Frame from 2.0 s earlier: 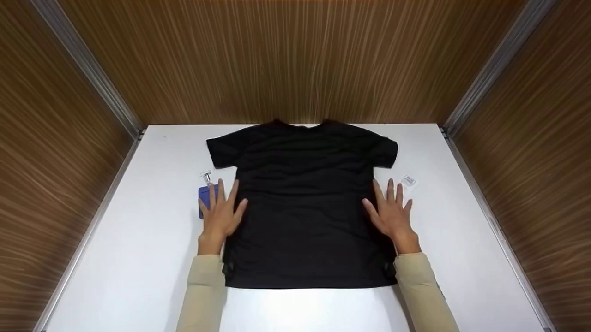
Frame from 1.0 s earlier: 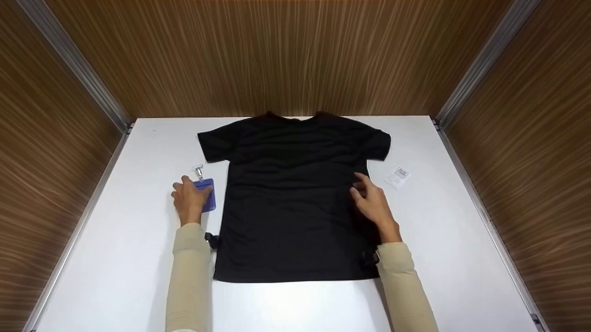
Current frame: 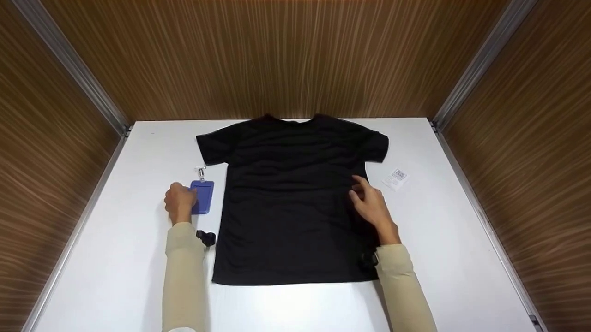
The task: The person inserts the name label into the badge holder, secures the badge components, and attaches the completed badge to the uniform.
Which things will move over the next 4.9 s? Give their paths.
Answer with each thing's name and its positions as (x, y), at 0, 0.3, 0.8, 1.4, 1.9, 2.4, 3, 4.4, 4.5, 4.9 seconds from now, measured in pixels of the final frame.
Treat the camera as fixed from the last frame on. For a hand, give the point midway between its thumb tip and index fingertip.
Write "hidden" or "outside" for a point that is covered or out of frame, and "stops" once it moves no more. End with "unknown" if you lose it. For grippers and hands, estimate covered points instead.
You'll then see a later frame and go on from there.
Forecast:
blue badge holder: (201, 197) (203, 197) (201, 197) (198, 190) (219, 189) (239, 194) (257, 199) (276, 198) stops
metal badge clip with clear strap: (201, 173) (205, 172) (210, 174) (216, 171) (240, 172) (264, 180) (285, 189) (303, 192) stops
left hand: (196, 189) (200, 189) (199, 187) (198, 177) (221, 175) (242, 179) (262, 185) (282, 186) stops
right hand: (356, 182) (357, 182) (357, 183) (357, 182) (339, 184) (327, 182) (317, 184) stops

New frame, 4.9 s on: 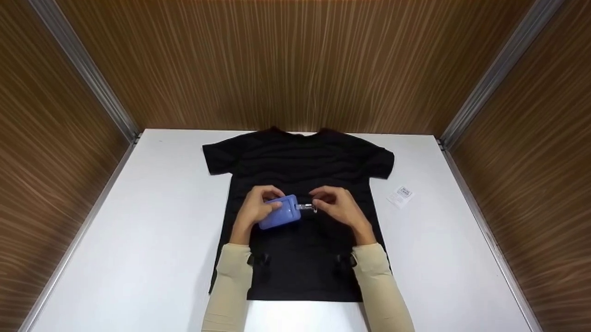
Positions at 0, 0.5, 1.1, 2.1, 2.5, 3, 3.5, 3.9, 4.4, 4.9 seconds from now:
blue badge holder: (279, 212) (281, 213) (282, 214) (281, 214) (283, 213) (284, 209) (288, 205) (290, 203) stops
left hand: (286, 199) (290, 201) (291, 202) (290, 201) (291, 201) (292, 201) (293, 201) (294, 201) (294, 203) (299, 204)
right hand: (317, 196) (316, 200) (315, 210) (316, 207) (314, 208) (316, 206) (315, 201) (314, 197) stops

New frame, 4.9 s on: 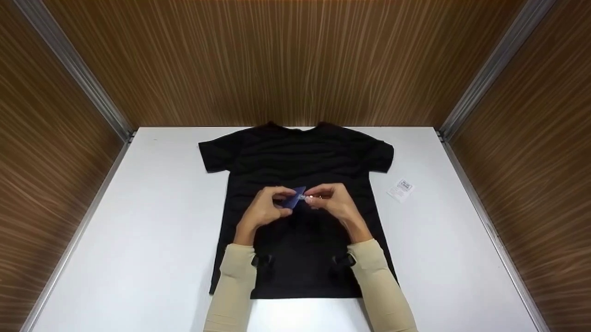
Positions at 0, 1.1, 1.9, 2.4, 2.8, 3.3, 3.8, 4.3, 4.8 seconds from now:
blue badge holder: (293, 199) (297, 196) (299, 194) stops
left hand: (298, 201) (305, 193) stops

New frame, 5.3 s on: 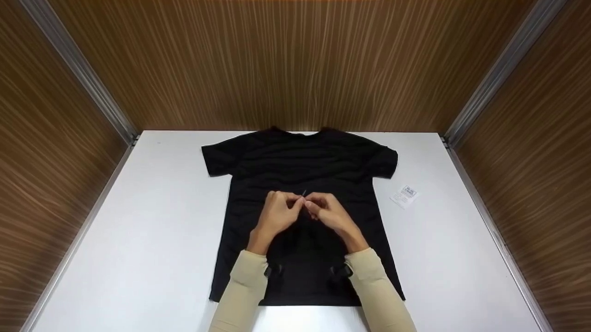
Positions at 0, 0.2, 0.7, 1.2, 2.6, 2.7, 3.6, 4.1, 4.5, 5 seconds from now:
blue badge holder: (303, 196) (302, 196) (297, 211) (297, 209) (301, 205) stops
left hand: (309, 197) (308, 196) (299, 193) (299, 191) (303, 192) (303, 192) (309, 200) (308, 203) stops

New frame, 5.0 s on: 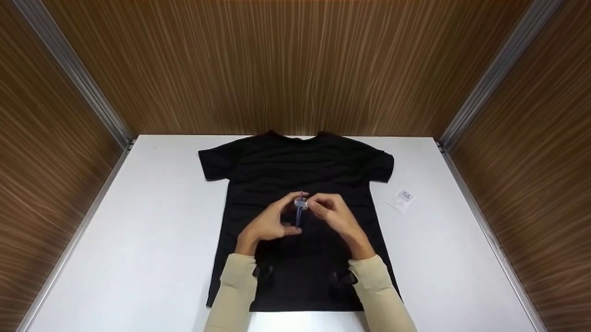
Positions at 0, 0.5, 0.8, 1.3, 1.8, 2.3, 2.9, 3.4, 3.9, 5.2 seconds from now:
blue badge holder: (299, 212) (297, 210) (296, 209) (292, 208) stops
metal badge clip with clear strap: (303, 204) (303, 204) (303, 204) (307, 205) (310, 204) (313, 203) (314, 203) (320, 205) (330, 206) (335, 210)
left hand: (309, 210) (306, 208) (304, 207) (301, 206) (300, 205) (299, 204) stops
right hand: (312, 204) (312, 203) (312, 203) (316, 204) (318, 203) (319, 203) (322, 202) (330, 204) (341, 204) (345, 206)

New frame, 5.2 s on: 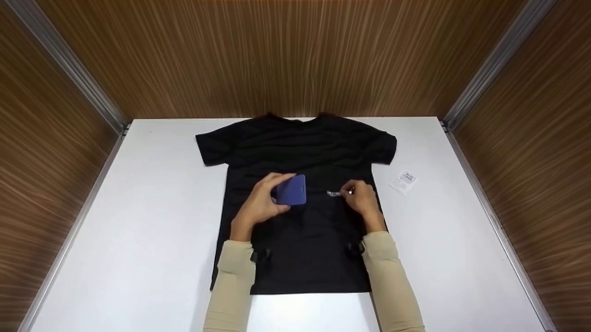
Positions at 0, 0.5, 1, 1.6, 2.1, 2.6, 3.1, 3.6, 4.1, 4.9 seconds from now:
blue badge holder: (290, 190) (290, 191) (292, 191) (296, 192) (302, 194) (305, 193) (304, 196) stops
left hand: (297, 189) (297, 188) (297, 189) (302, 190) (309, 192) (307, 189) stops
right hand: (347, 190) (349, 188) (348, 187) (321, 181) (318, 185) (322, 183) (321, 186) stops

